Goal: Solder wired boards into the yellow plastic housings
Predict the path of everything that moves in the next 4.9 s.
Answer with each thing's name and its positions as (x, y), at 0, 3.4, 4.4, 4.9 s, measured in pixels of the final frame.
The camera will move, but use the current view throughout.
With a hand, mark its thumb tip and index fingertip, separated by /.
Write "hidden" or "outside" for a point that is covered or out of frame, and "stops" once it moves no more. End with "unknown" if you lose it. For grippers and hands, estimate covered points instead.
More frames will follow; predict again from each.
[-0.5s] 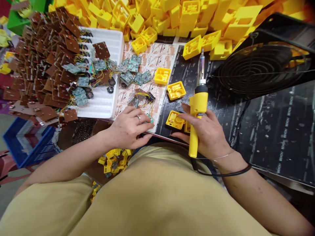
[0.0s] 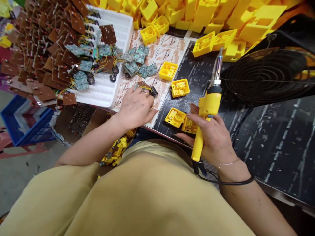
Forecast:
yellow soldering gun: (209, 108) (220, 137) (207, 138) (215, 139)
wired circuit board set: (146, 92) (154, 89) stops
left hand: (156, 109)/(148, 106) (164, 106)/(167, 107) (167, 107)/(165, 110) (167, 108)/(166, 111)
right hand: (178, 132)/(186, 115) (225, 149)/(224, 136) (209, 150)/(208, 150) (221, 153)/(219, 153)

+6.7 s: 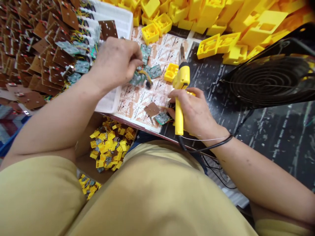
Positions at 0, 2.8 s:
wired circuit board set: (139, 76) (173, 109)
left hand: (141, 65)/(139, 65) (177, 103)/(179, 104)

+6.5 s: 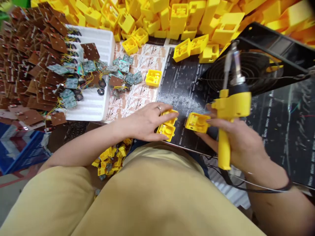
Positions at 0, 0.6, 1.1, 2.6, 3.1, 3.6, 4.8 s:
yellow soldering gun: (232, 107) (207, 73) (197, 83) (164, 42) (179, 37) hidden (204, 28)
yellow plastic housing: (198, 122) (184, 97) (180, 103) hidden (181, 103) stops
yellow plastic housing: (153, 78) (157, 96) (162, 104) hidden (163, 104) stops
wired circuit board set: hidden hidden hidden (147, 67) (147, 72) (135, 77) (170, 81)
left hand: (167, 139)/(177, 116) (153, 99)/(169, 100) (162, 104)/(170, 92) (150, 53)/(147, 58) (147, 81)/(153, 59) (116, 68)/(118, 56) (170, 62)/(181, 63)
right hand: (196, 131)/(200, 122) (183, 105)/(186, 91) (179, 110)/(182, 96) (139, 84)/(149, 63) (157, 68)/(171, 46) unknown

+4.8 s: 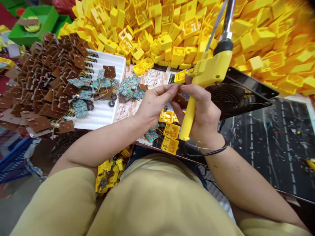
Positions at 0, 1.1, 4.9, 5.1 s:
yellow soldering gun: (209, 71) hidden hidden (205, 106)
wired circuit board set: (178, 100) (161, 116) hidden hidden
left hand: (178, 86)/(186, 87) (162, 114)/(162, 114) (162, 116)/(160, 120) (163, 115)/(160, 120)

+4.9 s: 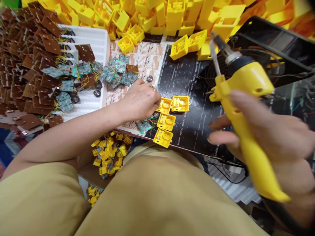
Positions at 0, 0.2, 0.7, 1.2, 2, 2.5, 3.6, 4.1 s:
yellow soldering gun: hidden (204, 87) (204, 85) (202, 89) (221, 103) (283, 124) hidden (228, 126)
left hand: (155, 102)/(153, 108) (156, 102)/(154, 107) (139, 72)/(149, 71) (140, 76)/(143, 77) (152, 102)/(151, 102) (163, 95)/(164, 98) (170, 95)/(171, 100) (172, 99)/(168, 103)

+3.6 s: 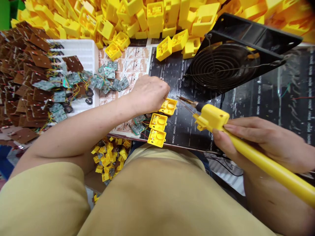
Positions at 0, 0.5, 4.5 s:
yellow soldering gun: hidden (213, 120) (201, 104)
left hand: (158, 97)/(161, 101) (161, 100)/(159, 104) (152, 134)/(154, 109)

